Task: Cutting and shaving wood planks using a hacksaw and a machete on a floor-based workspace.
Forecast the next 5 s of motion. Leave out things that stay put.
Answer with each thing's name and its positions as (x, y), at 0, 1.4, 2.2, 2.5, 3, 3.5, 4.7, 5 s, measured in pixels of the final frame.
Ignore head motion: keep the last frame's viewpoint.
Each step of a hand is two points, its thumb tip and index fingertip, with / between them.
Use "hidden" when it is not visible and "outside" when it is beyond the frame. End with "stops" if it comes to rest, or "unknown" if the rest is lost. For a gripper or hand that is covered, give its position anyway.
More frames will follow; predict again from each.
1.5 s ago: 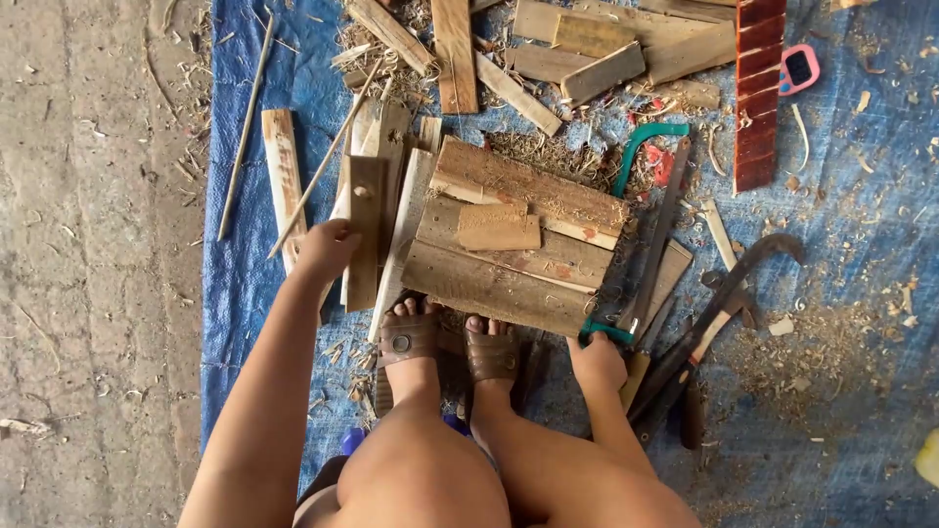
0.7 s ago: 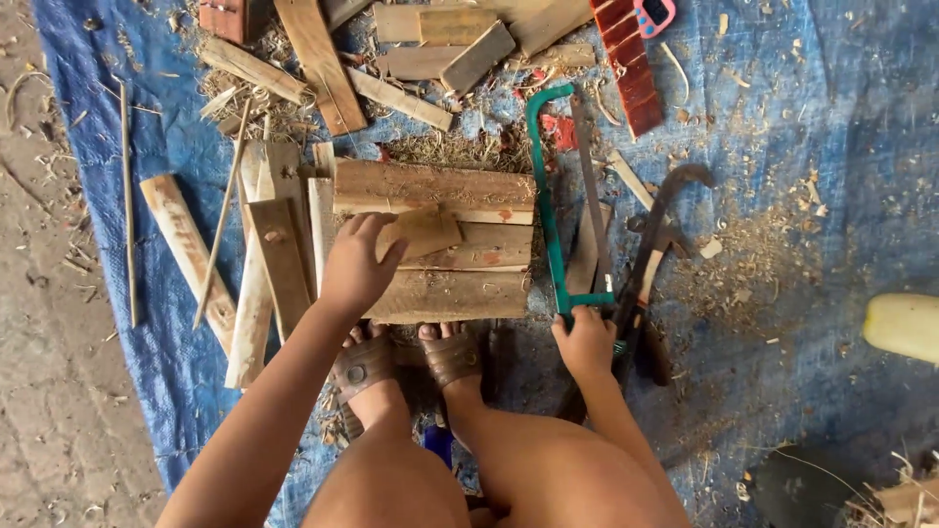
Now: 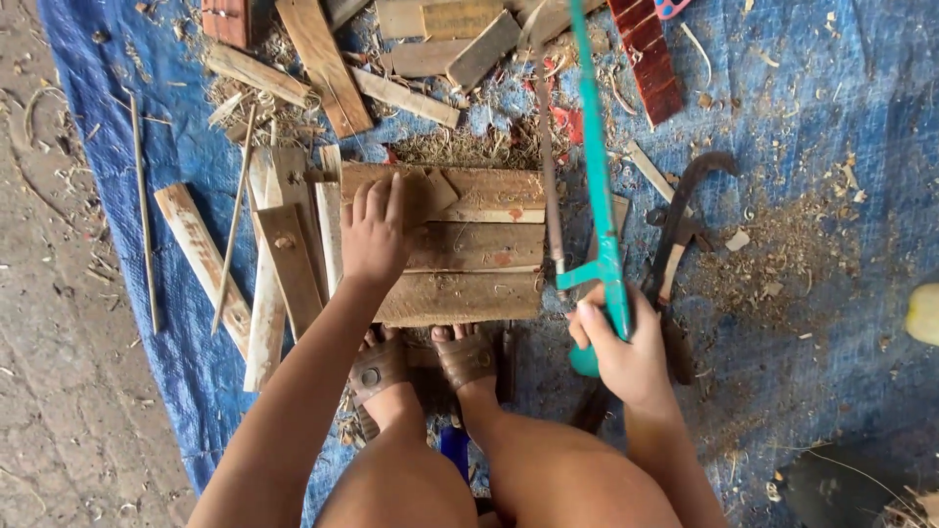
teal hacksaw: (594, 183) (452, 166) (474, 196) (474, 187) (426, 155) (470, 212) (483, 218) (474, 187)
left hand: (420, 232)/(400, 175) (426, 210)/(403, 169) stops
right hand: (585, 307)/(587, 313) (470, 295)/(484, 302) (535, 316)/(550, 331) (533, 290)/(552, 316) (477, 269)/(492, 280) (527, 348)/(546, 369) (553, 356)/(570, 378) (547, 310)/(565, 336)

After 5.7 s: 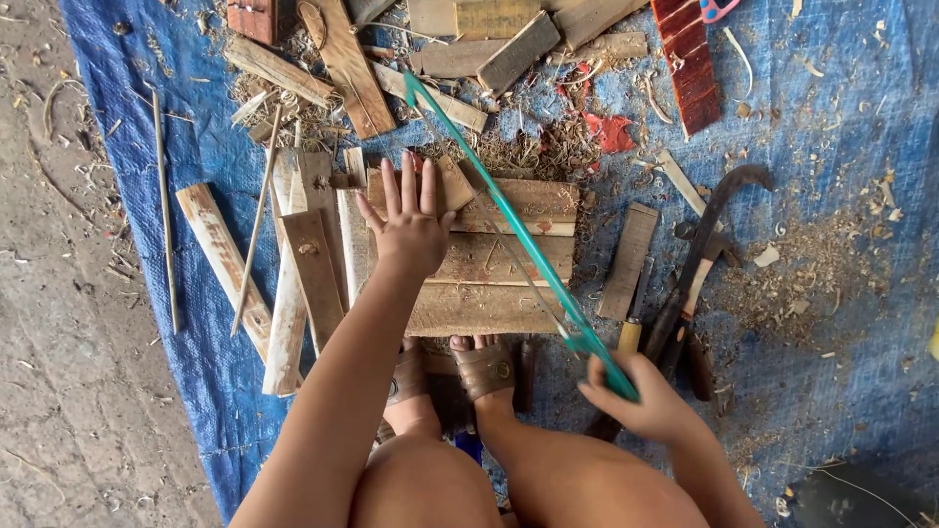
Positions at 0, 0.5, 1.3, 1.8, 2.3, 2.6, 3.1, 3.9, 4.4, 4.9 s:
teal hacksaw: (518, 232) (454, 135) (528, 209) (473, 148) (503, 191) (466, 137) (544, 255) (529, 213) (546, 245) (548, 212)
right hand: (584, 393)/(599, 392) (499, 265)/(515, 275) (606, 356)/(617, 368) (520, 289)/(536, 304) (570, 333)/(585, 351) (520, 245)/(533, 265) (621, 417)/(632, 419) (635, 349)/(647, 345) (615, 402)/(622, 414) (631, 338)/(640, 360)

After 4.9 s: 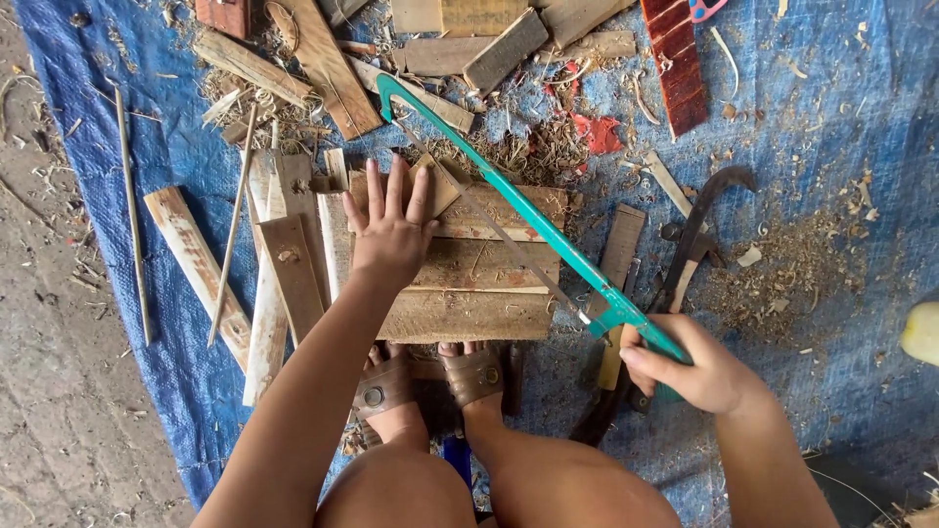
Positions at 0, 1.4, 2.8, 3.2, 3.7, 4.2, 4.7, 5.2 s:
teal hacksaw: (536, 223) (498, 242) (479, 159) (509, 238) (471, 156) (501, 210) (470, 147) (496, 215)
small flat tan wood piece: (420, 192) (415, 191) (436, 204) (433, 199) (430, 197) (433, 194) (430, 199) (436, 193)
left hand: (436, 218)/(424, 169) (432, 220)/(420, 171) (445, 225)/(448, 178) (444, 218)/(440, 171) (441, 221)/(441, 177) (442, 215)/(438, 170) stops
right hand: (623, 353)/(632, 375) (563, 408)/(561, 403) (488, 287)/(490, 296) (548, 412)/(554, 416) (510, 285)/(521, 308) (545, 369)/(552, 389) (504, 264)/(514, 284) (526, 380)/(538, 398)

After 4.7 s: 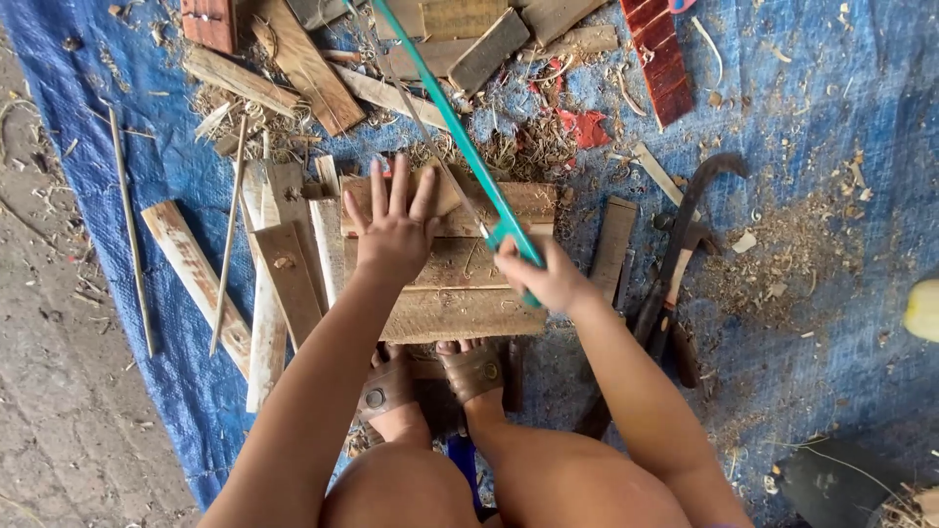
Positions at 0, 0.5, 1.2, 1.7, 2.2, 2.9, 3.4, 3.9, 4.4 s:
teal hacksaw: (456, 139) (486, 206) (456, 146) (486, 194) (506, 214) (495, 205) (510, 223) (532, 206) (434, 148)
left hand: (435, 214)/(431, 170) (438, 209)/(434, 164) (438, 211)/(432, 168) (435, 209)/(428, 164) (434, 212)/(426, 166) (437, 212)/(428, 165) (434, 205)/(418, 160) stops
right hand: (498, 254)/(509, 274) (526, 368)/(540, 384) (509, 272)/(521, 290) (546, 342)/(553, 360) (575, 356)/(578, 370) (547, 355)/(552, 373) (591, 374)/(596, 378) (603, 290)/(608, 320) (506, 267)/(518, 276)

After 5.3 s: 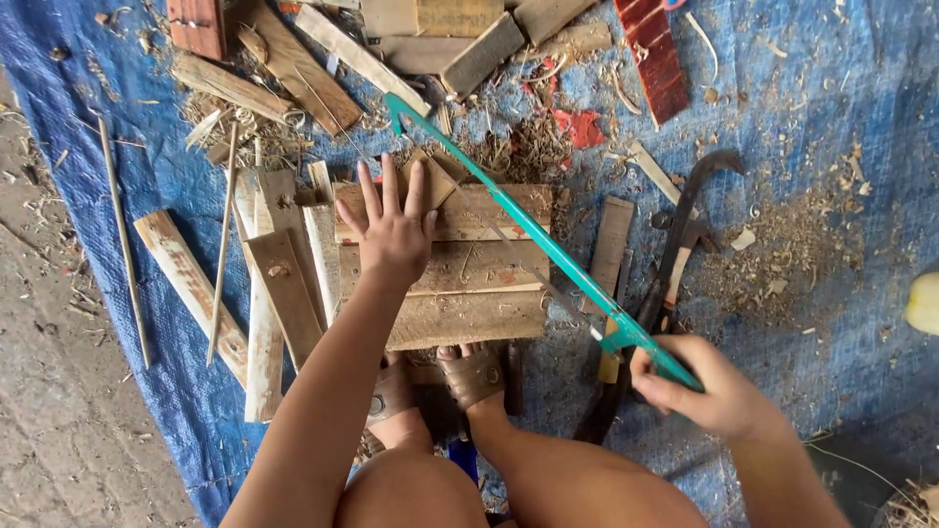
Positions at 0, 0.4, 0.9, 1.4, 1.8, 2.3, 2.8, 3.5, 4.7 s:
teal hacksaw: (538, 238) (461, 161) (466, 157) (528, 224) (443, 135) (536, 229) (463, 140) (475, 150) (491, 238)
left hand: (434, 209)/(416, 163) (427, 206)/(411, 160) (431, 205)/(419, 162) (439, 209)/(425, 161) (434, 210)/(425, 165) (440, 209)/(433, 164) (437, 208)/(430, 165) (447, 215)/(444, 172) (424, 205)/(391, 158)
right hand: (639, 389)/(642, 389) (547, 279)/(563, 293) (532, 299)/(542, 317) (613, 374)/(616, 379) (510, 248)/(517, 260) (608, 374)/(606, 391) (544, 260)/(544, 280) (502, 301)/(503, 304) (564, 397)/(567, 398)

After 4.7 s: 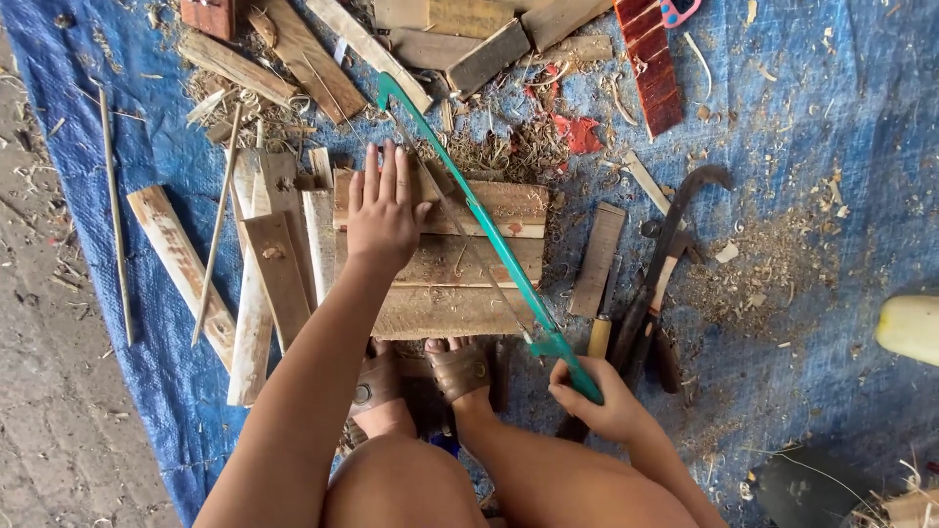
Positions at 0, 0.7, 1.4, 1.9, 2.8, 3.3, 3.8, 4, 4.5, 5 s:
teal hacksaw: (491, 235) (432, 144) (445, 170) (483, 229) (489, 218) (431, 132) (506, 240) (495, 221) (445, 164) (440, 166)
right hand: (555, 393)/(557, 395) (484, 290)/(485, 298) (521, 289)/(522, 295) (547, 381)/(548, 382) (557, 359)/(554, 363) (493, 244)/(501, 266) (569, 380)/(570, 401) (559, 358)/(565, 376) (506, 304)/(513, 323) (508, 296)/(522, 309)

